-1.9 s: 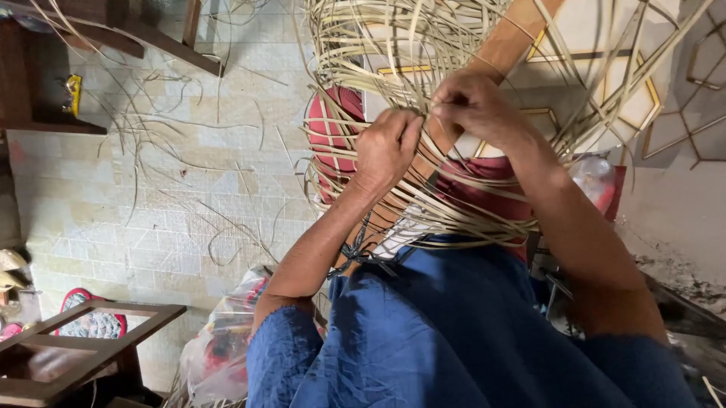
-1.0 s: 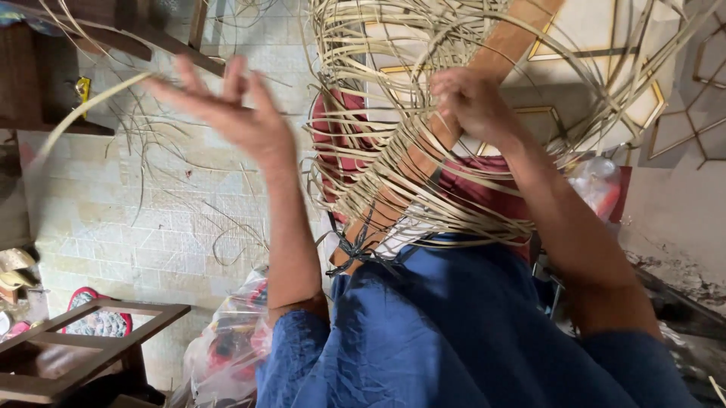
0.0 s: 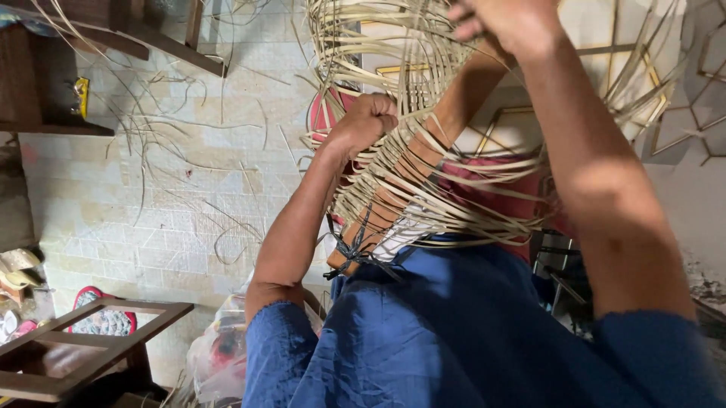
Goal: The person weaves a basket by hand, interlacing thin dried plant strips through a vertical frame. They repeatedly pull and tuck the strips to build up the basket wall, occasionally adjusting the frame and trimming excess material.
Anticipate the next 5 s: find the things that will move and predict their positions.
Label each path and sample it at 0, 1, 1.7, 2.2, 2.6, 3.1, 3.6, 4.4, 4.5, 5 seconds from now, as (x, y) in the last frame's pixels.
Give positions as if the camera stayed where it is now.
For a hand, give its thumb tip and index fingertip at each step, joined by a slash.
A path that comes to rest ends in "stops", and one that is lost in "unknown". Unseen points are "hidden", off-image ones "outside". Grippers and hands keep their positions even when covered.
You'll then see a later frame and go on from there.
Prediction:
left hand: (392, 125)/(395, 127) (405, 122)/(402, 127) (409, 122)/(404, 123) (402, 114)/(387, 124) (408, 112)/(387, 123) (413, 114)/(396, 126) (414, 118)/(397, 123) (414, 115)/(405, 121) (417, 114)/(402, 120) (422, 114)/(401, 120)
right hand: outside (415, 121)/(419, 128) (419, 120)/(417, 124) (411, 103)/(413, 97) (424, 108)/(440, 116) (422, 151)/(437, 150) (435, 99)/(416, 94) (413, 119)/(429, 122) (417, 130)/(438, 122) (428, 127)/(431, 133)

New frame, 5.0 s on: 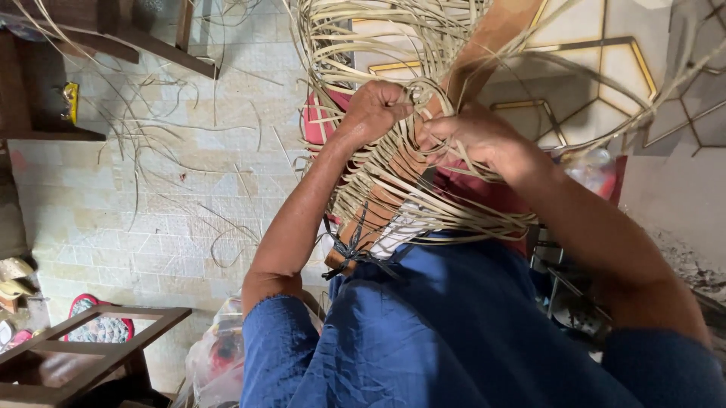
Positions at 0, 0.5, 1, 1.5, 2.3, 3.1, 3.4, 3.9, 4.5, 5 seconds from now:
long wooden slat: (427, 141) (425, 140) (428, 136) (427, 139) (426, 138) (427, 135) (427, 135) (429, 137) (434, 137) (443, 134)
left hand: (413, 112)/(393, 118) (410, 115)/(392, 115) (415, 103)/(394, 108) (420, 106)/(399, 110) (420, 108)/(413, 112) (420, 103)/(411, 106) (423, 103)/(408, 110) (428, 103)/(414, 110) (433, 106)/(425, 110) (404, 19)/(415, 29)
right hand: (420, 124)/(423, 131) (430, 87)/(439, 100) (431, 105)/(434, 93) (445, 123)/(463, 128) (437, 119)/(443, 126) (427, 84)/(436, 88) (426, 83)/(440, 86) (493, 88)/(499, 84) (461, 147)/(464, 127) (456, 168)/(461, 175)

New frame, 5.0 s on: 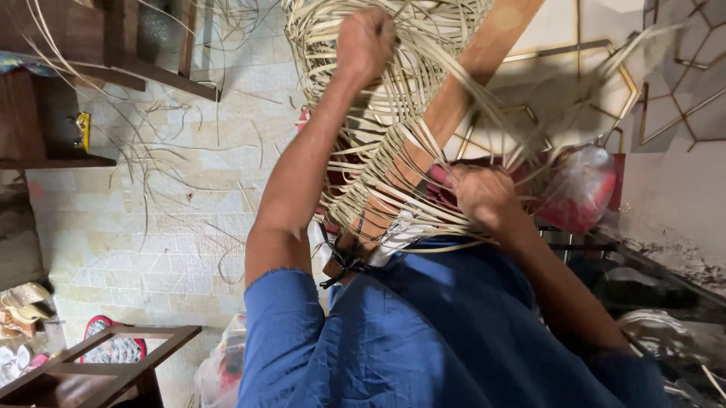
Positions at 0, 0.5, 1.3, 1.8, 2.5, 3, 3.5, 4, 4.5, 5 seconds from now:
woven panel of dried plant strips: (399, 130) (395, 127) (396, 129) (409, 130) (409, 129) (393, 134) (384, 122) (380, 127) stops
long wooden slat: (429, 141) (427, 136) (426, 140) (434, 139) (430, 141) (417, 142) (406, 140) stops
left hand: (383, 34)/(393, 43) (352, 32)/(355, 49) (412, 130)/(395, 138) (424, 141)/(385, 143) (419, 136)/(407, 125) (410, 125)/(381, 132) (386, 98)/(360, 121) (318, 97)/(322, 95) (420, 131)/(409, 103) (142, 121)/(88, 144)
right hand: (444, 173)/(452, 179) (575, 155)/(585, 166) (458, 70)/(510, 24) (461, 77)/(494, 42) (440, 106)/(438, 107) (409, 111)/(410, 113) (394, 110)/(408, 114) (395, 124)/(389, 102) (394, 118)/(393, 108) (407, 99)/(394, 84)

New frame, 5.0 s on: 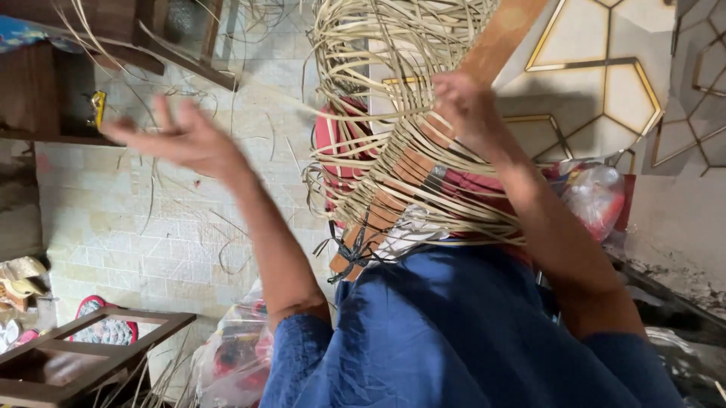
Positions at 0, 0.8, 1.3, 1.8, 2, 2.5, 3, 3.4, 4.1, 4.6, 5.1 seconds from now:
left hand: (183, 95)/(127, 112) (392, 118)/(389, 124) (383, 122)/(388, 126) (378, 123)/(388, 129) (397, 116)/(397, 127) (406, 117)/(403, 123) (411, 125)/(392, 126) (405, 117)/(391, 125) (412, 114)/(399, 125) (416, 113)/(402, 124) (413, 114)/(394, 125)
right hand: (439, 100)/(428, 84) (432, 99)/(428, 95) (453, 11)/(449, 12) (406, 72)/(409, 80) (414, 110)/(421, 124) (423, 141)/(434, 144) (428, 91)/(405, 89) (412, 99)/(429, 107) (428, 139)/(433, 136) (429, 120)/(423, 118) (423, 96)/(424, 97)

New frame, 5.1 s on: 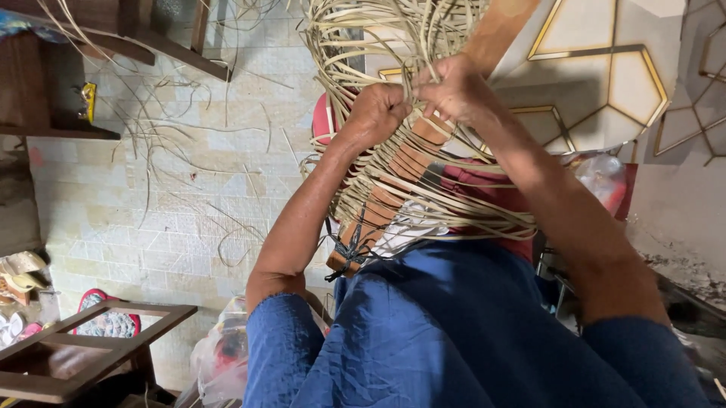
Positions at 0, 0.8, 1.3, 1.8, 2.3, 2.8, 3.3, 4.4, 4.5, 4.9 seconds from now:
left hand: (408, 107)/(389, 118) (414, 104)/(393, 116) (419, 112)/(407, 118) (418, 97)/(399, 113) (420, 102)/(401, 110) (421, 108)/(412, 112) (424, 99)/(423, 102) (431, 97)/(422, 106) (429, 94)/(417, 107) (429, 99)/(423, 100)
right hand: (418, 88)/(419, 89) (424, 128)/(438, 125) (433, 84)/(435, 87) (429, 109)/(441, 114) (437, 124)/(459, 117) (437, 91)/(445, 98) (438, 83)/(438, 79) (601, 65)/(639, 57) (617, 72)/outside (445, 148)/(476, 103)

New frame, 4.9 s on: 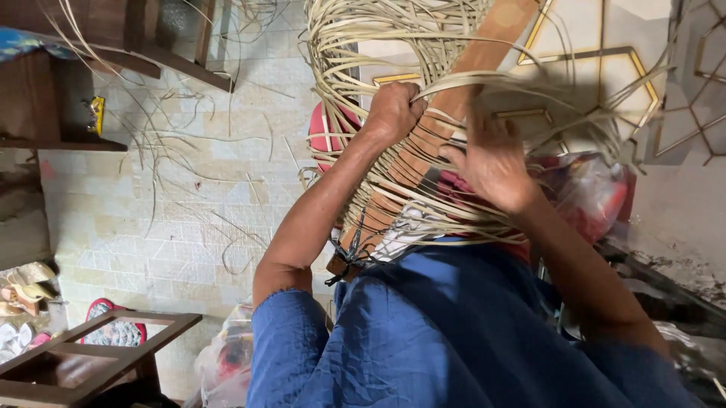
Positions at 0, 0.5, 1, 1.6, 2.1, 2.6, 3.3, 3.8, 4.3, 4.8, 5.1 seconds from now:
left hand: (423, 105)/(418, 106) (378, 13)/(368, 2) (407, 90)/(386, 121) (412, 104)/(387, 125) (424, 103)/(434, 93) (121, 88)/(27, 133) (397, 117)/(394, 126) (390, 115)/(394, 121) (402, 111)/(400, 118) (406, 113)/(405, 115) (407, 116)/(403, 117)
right hand: (438, 152)/(467, 108) (453, 162)/(462, 172) (431, 95)/(430, 112) (411, 108)/(431, 103) (430, 116)/(435, 106) (428, 102)/(415, 92) (402, 83)/(403, 76) (400, 85)/(404, 91) (405, 146)/(411, 144) (413, 124)/(418, 130) (412, 123)/(410, 126)

